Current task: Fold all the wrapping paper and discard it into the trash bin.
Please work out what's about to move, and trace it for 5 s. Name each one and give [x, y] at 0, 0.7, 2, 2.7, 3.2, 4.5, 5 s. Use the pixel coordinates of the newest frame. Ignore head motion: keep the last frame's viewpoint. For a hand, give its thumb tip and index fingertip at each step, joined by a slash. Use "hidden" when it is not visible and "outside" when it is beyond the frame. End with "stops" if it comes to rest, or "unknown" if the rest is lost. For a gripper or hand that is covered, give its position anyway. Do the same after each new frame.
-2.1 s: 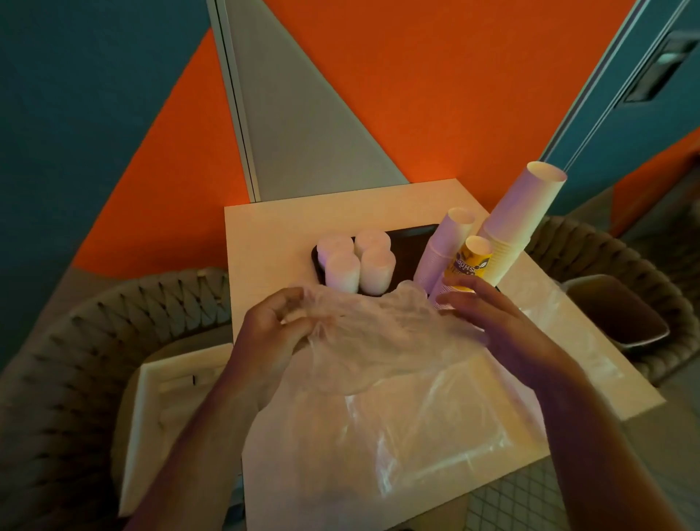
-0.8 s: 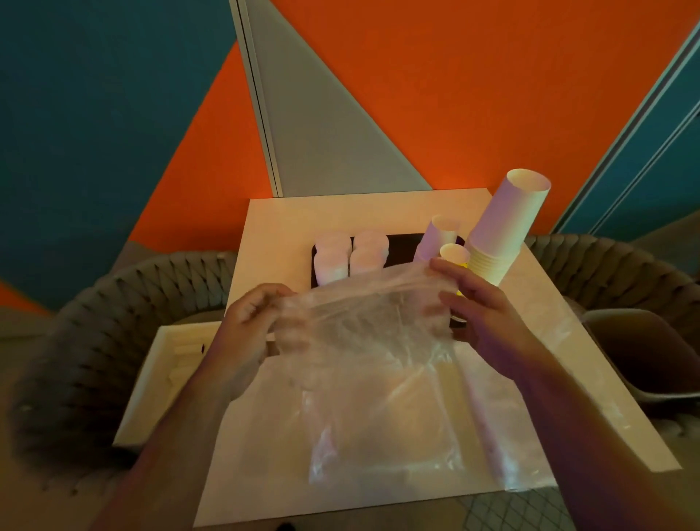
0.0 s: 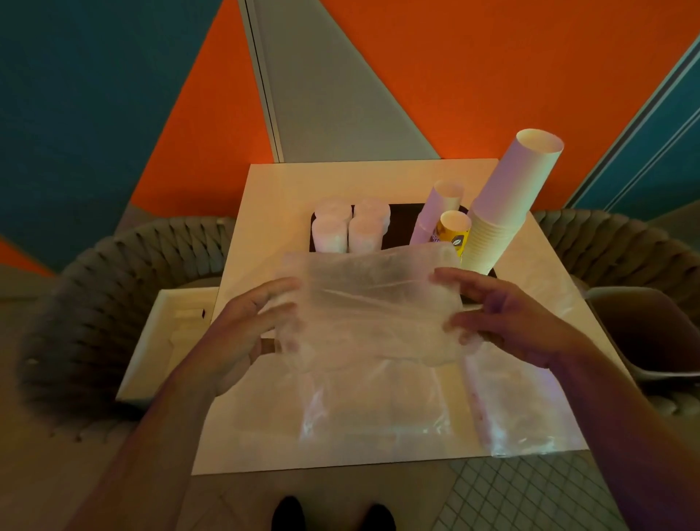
translucent plastic wrapper: [370, 309] [379, 369] [375, 386] [372, 382] [371, 369] stops
left hand: [299, 309]/[306, 281] [322, 394]/[305, 320] [340, 406]/[341, 334] [337, 393]/[322, 355] [348, 346]/[346, 326] [459, 207]/[458, 181] [463, 217]/[439, 216]
right hand: [453, 329]/[433, 274] [437, 385]/[427, 315] [407, 415]/[391, 341] [410, 414]/[393, 340] [421, 356]/[409, 347] [490, 243]/[535, 177] [482, 218]/[512, 165]

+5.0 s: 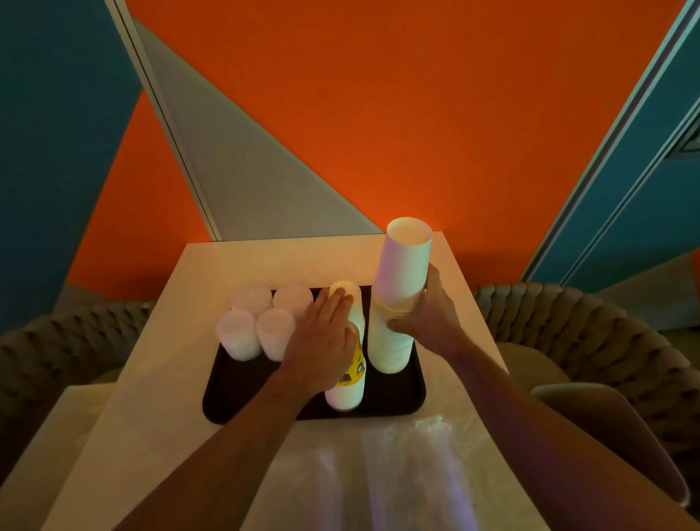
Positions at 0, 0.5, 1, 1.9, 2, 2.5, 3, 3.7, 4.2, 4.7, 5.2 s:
tall stack of large white paper cups: [398, 298] [387, 255] [386, 249] [380, 240] stops
short stack of white paper cups: [348, 301] [348, 301] [348, 301] [351, 316] [352, 312] [354, 296] [351, 292] [347, 289] [344, 285] [306, 297] [306, 297]
stack of yellow printed paper cups: [348, 372] [348, 372] [348, 372] [333, 360] [329, 346] [323, 319] [318, 310] [314, 305] [310, 302] [267, 317] [267, 317]
left hand: [349, 331]/[343, 317] [349, 326]/[350, 295] [350, 323]/[351, 294] [329, 343]/[336, 319] [325, 333]/[332, 309] [325, 305]/[328, 278] [320, 294]/[325, 274] [313, 294]/[321, 272] [310, 294]/[320, 265] [273, 363]/[282, 354] [240, 517]/[256, 496]
right hand: [383, 324]/[415, 264] [377, 281]/[402, 230] [378, 275]/[403, 222] [350, 307]/[344, 286] [358, 295]/[346, 267] [364, 278]/[343, 248] [359, 279]/[343, 248] [360, 277]/[340, 248] [359, 277]/[340, 243] [341, 337]/[330, 328] [320, 455]/[326, 429]

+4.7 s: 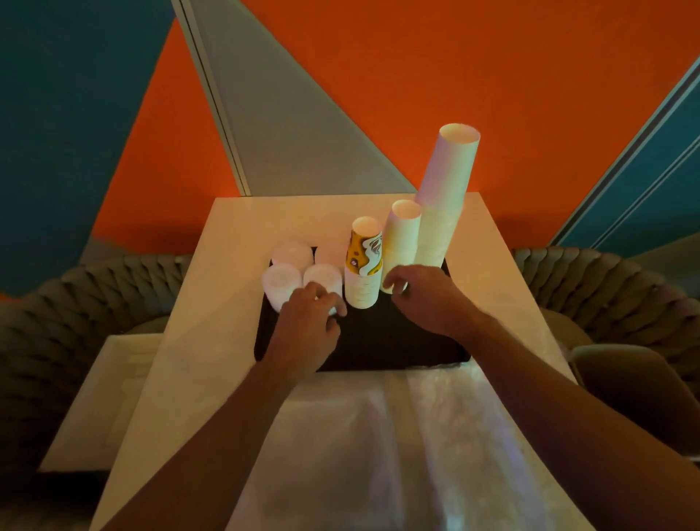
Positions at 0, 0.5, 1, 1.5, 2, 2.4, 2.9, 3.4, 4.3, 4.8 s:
translucent plastic wrapper: [323, 460] [323, 460] [331, 463] [333, 429] [338, 364] [349, 345] [360, 289] [370, 300] [387, 324] [353, 322]
left hand: [333, 318]/[342, 309] [300, 458]/[311, 440] [293, 458]/[308, 446] [301, 432]/[309, 397] [275, 367]/[290, 368] [267, 367]/[281, 346] [242, 306]/[267, 275] [214, 288]/[266, 321] [348, 334]/[354, 325] [317, 330]/[319, 338]
right hand: [399, 294]/[387, 285] [370, 405]/[372, 383] [374, 405]/[367, 397] [334, 373]/[323, 369] [361, 409]/[359, 379] [389, 366]/[378, 343] [424, 308]/[410, 292] [478, 293]/[450, 271] [369, 253]/[333, 225] [389, 309]/[351, 311]

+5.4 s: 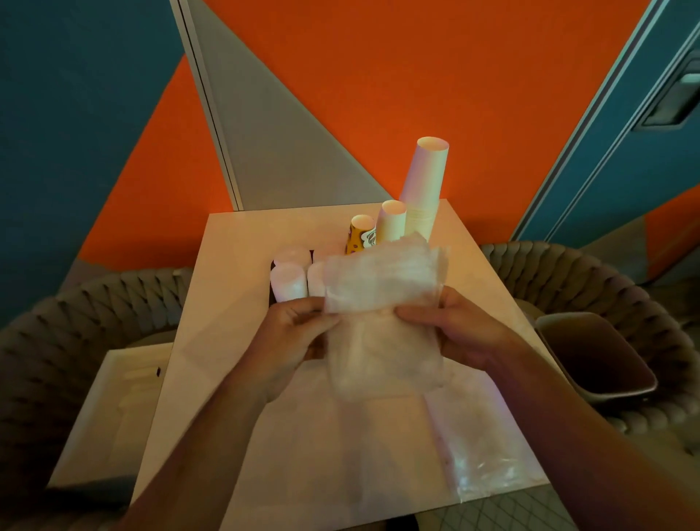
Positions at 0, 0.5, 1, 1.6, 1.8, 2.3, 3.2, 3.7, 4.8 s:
translucent plastic wrapper: [385, 320] [434, 354] [489, 342] [587, 317] [605, 321] [611, 320] [559, 375] [578, 370] hidden
plastic wrapper with red print: [479, 427] [479, 427] [479, 427] [479, 427] [479, 427] [479, 427] [479, 427] [479, 427] [468, 416]
left hand: [336, 315]/[349, 304] [396, 333]/[410, 315] [457, 328]/[474, 307] [566, 325]/[569, 283] [582, 333]/[577, 290] [591, 334]/[581, 289] [538, 397]/[529, 357] [523, 372]/[516, 351] [453, 406]/[448, 415]
right hand: [398, 311]/[383, 294] [446, 327]/[441, 329] [499, 342]/[491, 330] [619, 336]/[592, 298] [633, 339]/[618, 306] [642, 330]/[617, 308] [572, 377]/[559, 352] [589, 345]/[575, 332] [497, 402]/[514, 407]

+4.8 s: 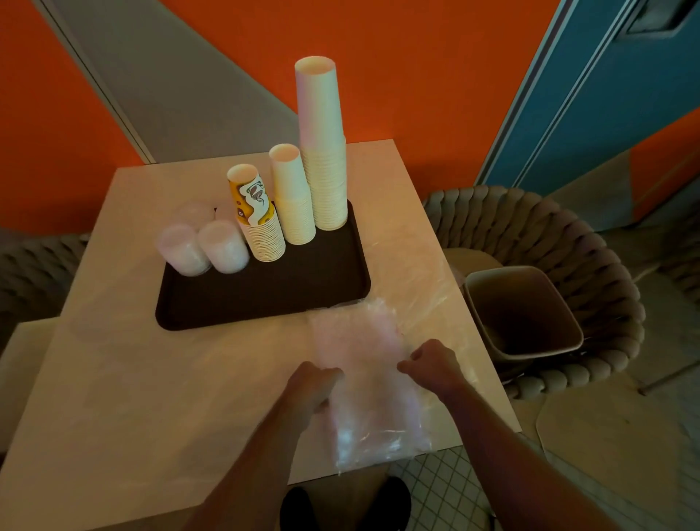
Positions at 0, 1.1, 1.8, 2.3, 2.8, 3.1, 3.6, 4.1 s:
plastic wrapper with red print: [366, 383] [366, 331] [376, 334] [370, 363] [352, 270] [321, 287] [328, 313] [437, 296]
left hand: [342, 377]/[338, 385] [331, 344]/[338, 314] [310, 307]/[332, 298] [336, 331]/[363, 305] [331, 291]/[333, 249] [312, 299]/[315, 249] [311, 336]/[328, 281] [434, 321]/[434, 247]
right hand: [397, 368]/[414, 373] [410, 322]/[397, 305] [416, 309]/[412, 284] [394, 284]/[377, 289] [329, 280]/[321, 262] [328, 293]/[317, 261] [347, 323]/[365, 272] [462, 314]/[460, 265]

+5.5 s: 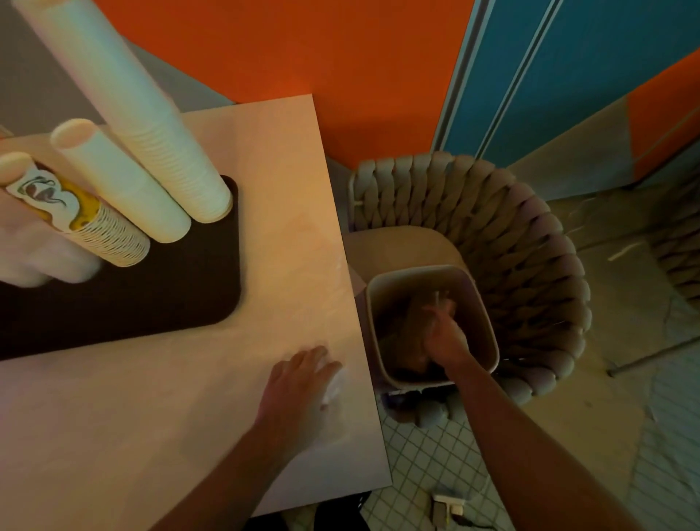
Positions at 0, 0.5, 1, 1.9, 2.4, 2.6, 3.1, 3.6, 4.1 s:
plastic wrapper with red print: [410, 339] [396, 346] hidden hidden hidden hidden hidden hidden hidden
thin clear plastic sheet: [312, 400] [312, 400] [312, 400] [279, 405] [271, 410] [258, 412] [219, 420] [190, 417] [200, 400]
left hand: [330, 396]/[344, 352] [295, 406]/[303, 360] [168, 440]/[168, 390] [211, 512]/[224, 443] [169, 487]/[184, 431] [170, 479]/[185, 426] [65, 491]/[75, 439] [55, 489]/[62, 427] [159, 480]/[172, 421]
right hand: [424, 333]/[424, 308] [411, 327]/[411, 300] [266, 429]/[291, 377] [245, 429]/[274, 394] [283, 407]/[303, 379] [244, 421]/[252, 384] [241, 452]/[254, 406] [176, 464]/[192, 417] [177, 416]/[176, 419]

